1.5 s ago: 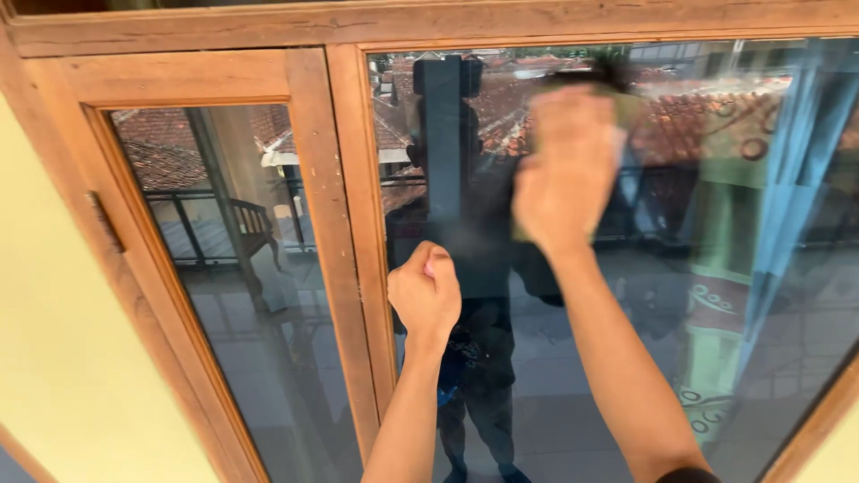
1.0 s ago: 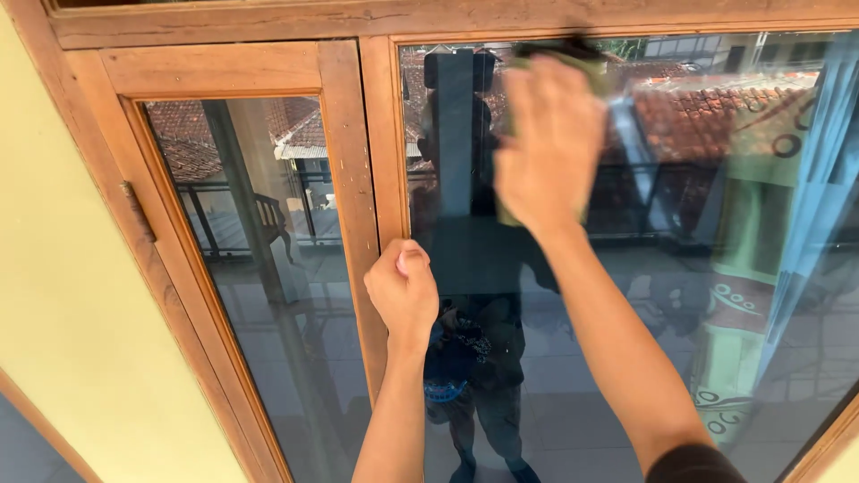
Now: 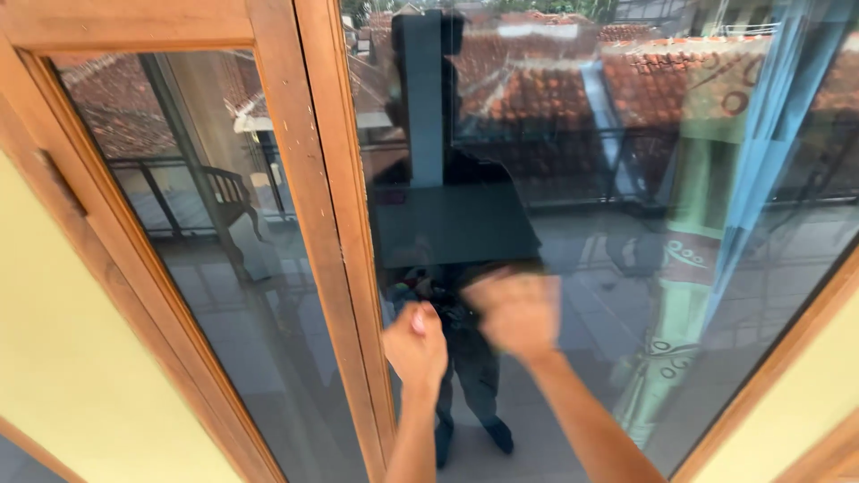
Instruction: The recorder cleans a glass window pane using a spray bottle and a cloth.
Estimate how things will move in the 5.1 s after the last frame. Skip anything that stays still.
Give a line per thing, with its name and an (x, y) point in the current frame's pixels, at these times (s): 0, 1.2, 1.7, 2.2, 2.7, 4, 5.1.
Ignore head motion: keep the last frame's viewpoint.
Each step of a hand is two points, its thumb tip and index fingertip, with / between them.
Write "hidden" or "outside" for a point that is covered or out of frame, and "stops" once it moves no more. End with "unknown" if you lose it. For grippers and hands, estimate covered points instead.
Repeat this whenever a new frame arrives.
small pink spray bottle: (419, 322) (628, 334) (722, 319) (793, 301) outside (438, 193) (561, 221)
olive green cloth: (507, 295) (821, 289) (816, 299) (845, 288) outside (519, 70) (714, 215)
left hand: (426, 300)/(426, 319) (640, 321)/(640, 333) (729, 309)/(735, 316) (815, 285)/(797, 299) outside (443, 167)/(453, 191) (568, 201)/(573, 220)
right hand: (496, 307)/(485, 291) (799, 280)/(837, 256) (790, 300)/(801, 277) (799, 292)/(829, 263) (826, 233)/outside (478, 88)/(481, 10) (683, 213)/(707, 173)

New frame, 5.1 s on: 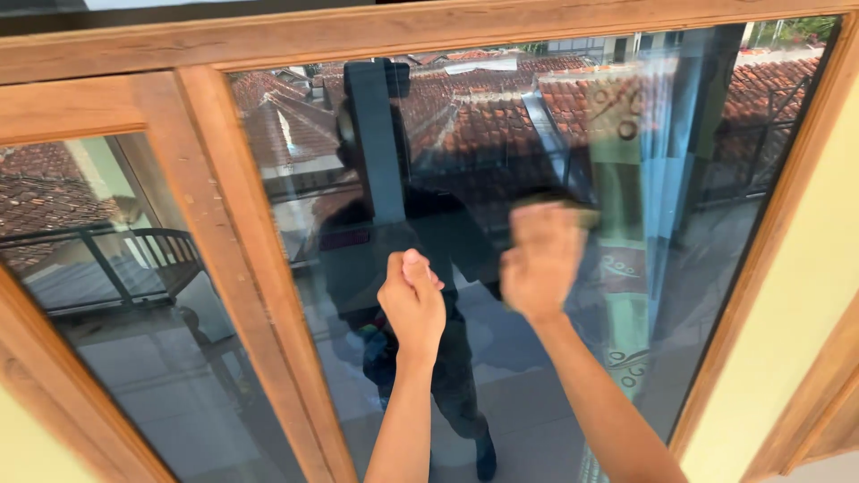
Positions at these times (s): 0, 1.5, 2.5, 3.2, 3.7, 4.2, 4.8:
small pink spray bottle: (411, 268) (542, 304) (376, 408) (336, 422) (318, 437) (400, 425) (576, 345)
olive green cloth: (550, 241) (612, 270) (428, 322) (464, 305) (368, 420) (591, 355) (710, 238)
left hand: (411, 249)/(425, 265) (544, 294)/(547, 292) (359, 394)/(387, 406) (326, 396)/(350, 416) (313, 422)/(335, 429) (404, 403)/(417, 421) (582, 327)/(580, 348)
right hand: (527, 243)/(536, 206) (589, 284)/(585, 262) (394, 337)/(399, 307) (436, 324)/(435, 297) (345, 440)/(336, 424) (573, 342)/(600, 320) (682, 251)/(691, 219)

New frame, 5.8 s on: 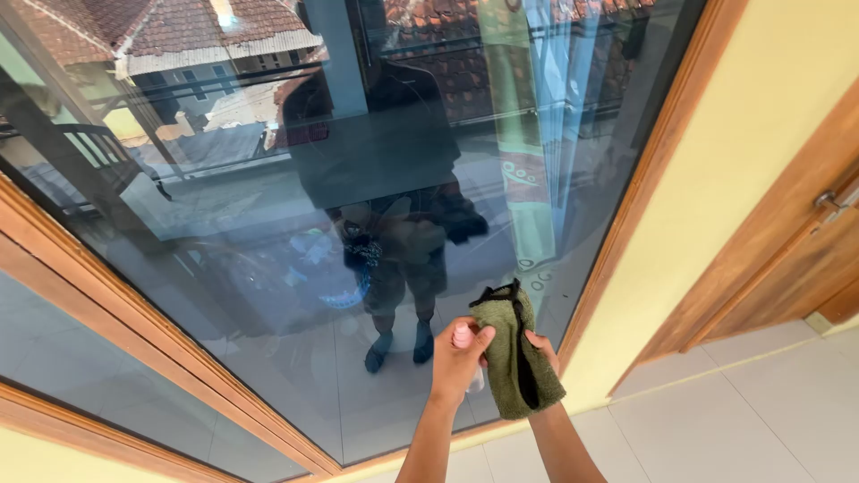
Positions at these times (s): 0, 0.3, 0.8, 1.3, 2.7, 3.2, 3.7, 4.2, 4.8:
small pink spray bottle: (464, 341) (467, 335) (552, 383) (505, 399) (531, 275) (507, 259) (441, 304) (410, 281) (358, 306)
olive green cloth: (514, 352) (505, 363) (537, 349) (551, 377) (581, 326) (568, 149) (510, 275) (450, 196) (466, 120)
left hand: (492, 330)/(487, 327) (495, 326)/(485, 330) (554, 383)/(553, 378) (525, 410)/(524, 401) (537, 263)/(537, 275) (521, 242)/(513, 262) (434, 285)/(448, 306) (393, 264)/(412, 280) (337, 294)/(361, 301)
right hand: (529, 330)/(496, 325) (516, 340)/(499, 325) (584, 346)/(541, 351) (584, 388)/(548, 349) (593, 331)/(581, 308) (546, 170)/(563, 133) (501, 266)/(537, 256) (442, 217)/(424, 197) (440, 149)/(459, 110)

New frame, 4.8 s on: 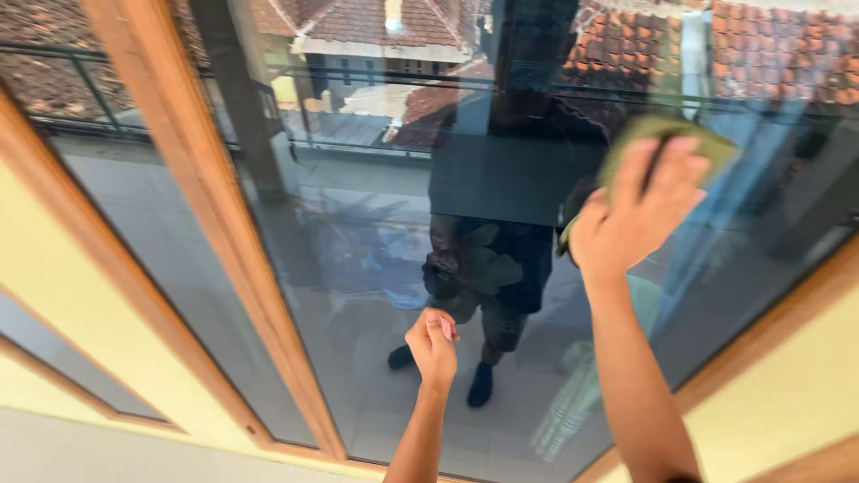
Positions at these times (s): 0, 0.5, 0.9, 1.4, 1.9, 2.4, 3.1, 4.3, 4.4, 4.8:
small pink spray bottle: (446, 329) (339, 319) (291, 320) (301, 330) (288, 320) (280, 317) (269, 335) (271, 282) (269, 282) (257, 286)
olive green cloth: (651, 172) (459, 287) (371, 253) (487, 297) (391, 170) (348, 298) (448, 285) (403, 203) (347, 193) (333, 296)
left hand: (429, 309)/(450, 325) (324, 300)/(346, 318) (277, 300)/(302, 317) (291, 310)/(308, 329) (273, 297)/(294, 315) (266, 297)/(288, 313) (259, 315)/(279, 329) (270, 280)/(283, 293) (269, 279)/(282, 290) (260, 284)/(273, 289)
right hand: (604, 195)/(645, 157) (450, 299)/(450, 274) (368, 278)/(353, 252) (478, 289)/(527, 286) (363, 188)/(381, 150) (356, 312)/(339, 292) (430, 279)/(470, 265) (370, 204)/(389, 175) (331, 210)/(325, 172) (339, 310)/(313, 292)

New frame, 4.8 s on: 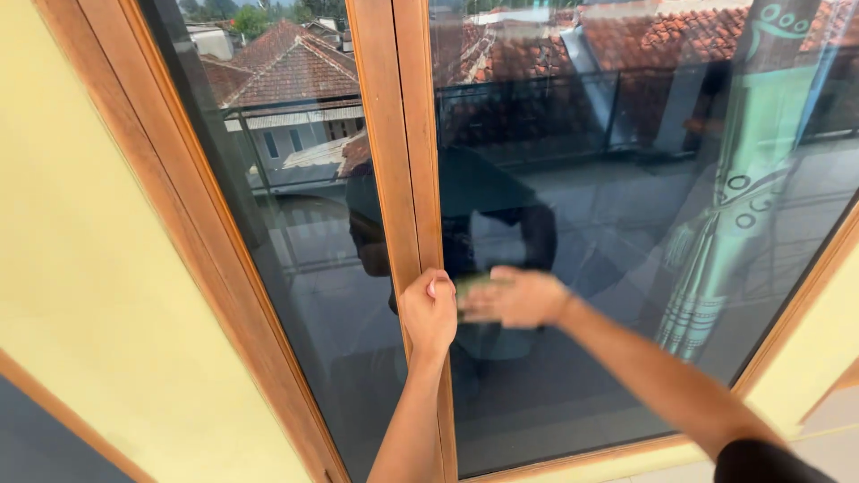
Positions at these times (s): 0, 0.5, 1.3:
small pink spray bottle: (432, 290) (426, 335) (511, 325)
olive green cloth: (486, 298) (449, 288) (549, 311)
left hand: (438, 284)/(449, 289) (425, 326)/(443, 335) (510, 320)/(522, 326)
right hand: (494, 313)/(465, 299) (447, 313)/(425, 291) (553, 317)/(530, 301)

